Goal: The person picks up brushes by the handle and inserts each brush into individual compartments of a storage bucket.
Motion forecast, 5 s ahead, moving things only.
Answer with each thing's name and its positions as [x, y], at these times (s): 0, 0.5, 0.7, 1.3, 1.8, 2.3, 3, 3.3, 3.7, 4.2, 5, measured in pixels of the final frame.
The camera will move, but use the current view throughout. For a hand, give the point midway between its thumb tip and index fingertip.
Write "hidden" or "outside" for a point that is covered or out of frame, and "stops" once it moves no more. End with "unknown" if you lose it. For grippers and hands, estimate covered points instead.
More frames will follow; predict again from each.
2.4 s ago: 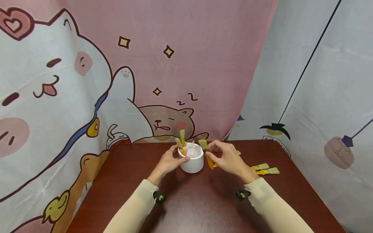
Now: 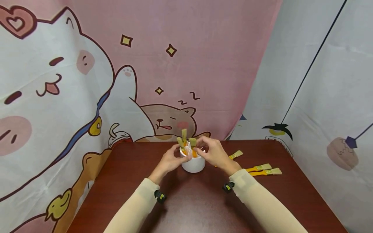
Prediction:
yellow-handled brush: [194, 148] [193, 150] [193, 150] [191, 152] [189, 153] [189, 153] [188, 153] [189, 153] [187, 152] [184, 151] [184, 150]
right hand: [199, 148] [199, 151] [199, 153] [197, 158] [202, 158] [211, 160] [224, 162] [229, 163] [233, 162] [238, 163] [250, 164]

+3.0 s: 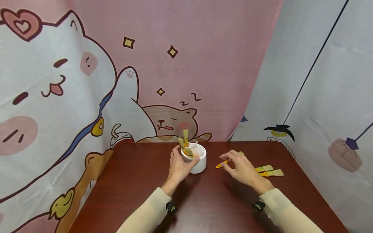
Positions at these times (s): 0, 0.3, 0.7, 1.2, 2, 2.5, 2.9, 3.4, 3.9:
yellow-handled brush: [189, 153] [190, 154] [188, 153] [185, 151] [185, 151] [186, 151] [183, 150] stops
yellow-handled brush: [269, 173] [269, 173] [269, 173] [269, 173] [269, 173] [253, 174] [251, 175] [257, 180] [263, 178]
right hand: [225, 163] [230, 163] [234, 163] [239, 164] [251, 166] [260, 176] [260, 177] [263, 176] [273, 171]

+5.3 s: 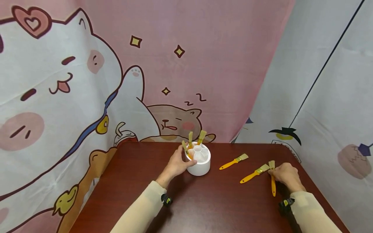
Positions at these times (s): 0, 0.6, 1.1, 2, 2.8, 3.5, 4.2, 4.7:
yellow-handled brush: [273, 179] [271, 177] [262, 173] [243, 164] [232, 160] [223, 155] [214, 150] [207, 148]
right hand: [277, 176] [276, 170] [267, 165] [248, 157] [236, 153] [228, 150] [218, 147] [212, 145]

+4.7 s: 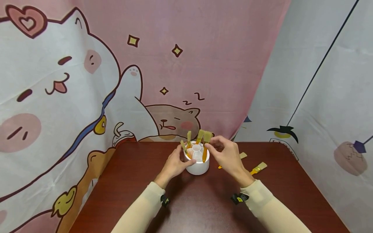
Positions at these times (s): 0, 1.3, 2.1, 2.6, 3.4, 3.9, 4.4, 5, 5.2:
yellow-handled brush: [206, 147] [199, 153] [198, 155] [198, 157] [197, 157] [196, 157] [191, 155] [187, 153] [186, 152]
yellow-handled brush: [255, 171] [255, 171] [255, 171] [255, 171] [255, 171] [255, 171] [255, 171] [255, 171] [249, 177]
right hand: [211, 145] [204, 154] [204, 159] [207, 161] [224, 162] [244, 162] [253, 163] [260, 167] [263, 167]

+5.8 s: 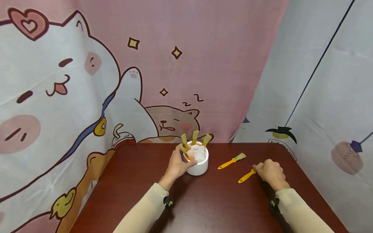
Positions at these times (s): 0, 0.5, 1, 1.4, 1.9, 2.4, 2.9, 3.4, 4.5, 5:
yellow-handled brush: [251, 173] [254, 173] [256, 171] [254, 171] [248, 167] [242, 163] [239, 162] [233, 159] [214, 153] [206, 148]
right hand: [262, 171] [260, 172] [257, 170] [256, 167] [249, 161] [239, 158] [236, 156] [230, 155] [216, 149] [210, 146]

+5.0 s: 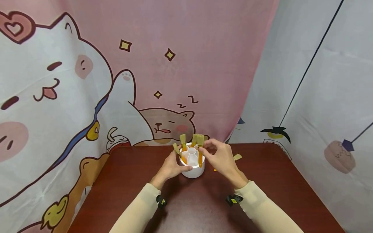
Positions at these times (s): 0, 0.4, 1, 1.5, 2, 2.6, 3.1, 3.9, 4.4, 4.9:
yellow-handled brush: [200, 151] [196, 149] [193, 153] [193, 156] [192, 158] [192, 160] [186, 160] stops
right hand: [205, 148] [201, 148] [198, 154] [198, 157] [197, 161] [197, 165] [198, 163] [209, 160] [220, 156] [225, 155]

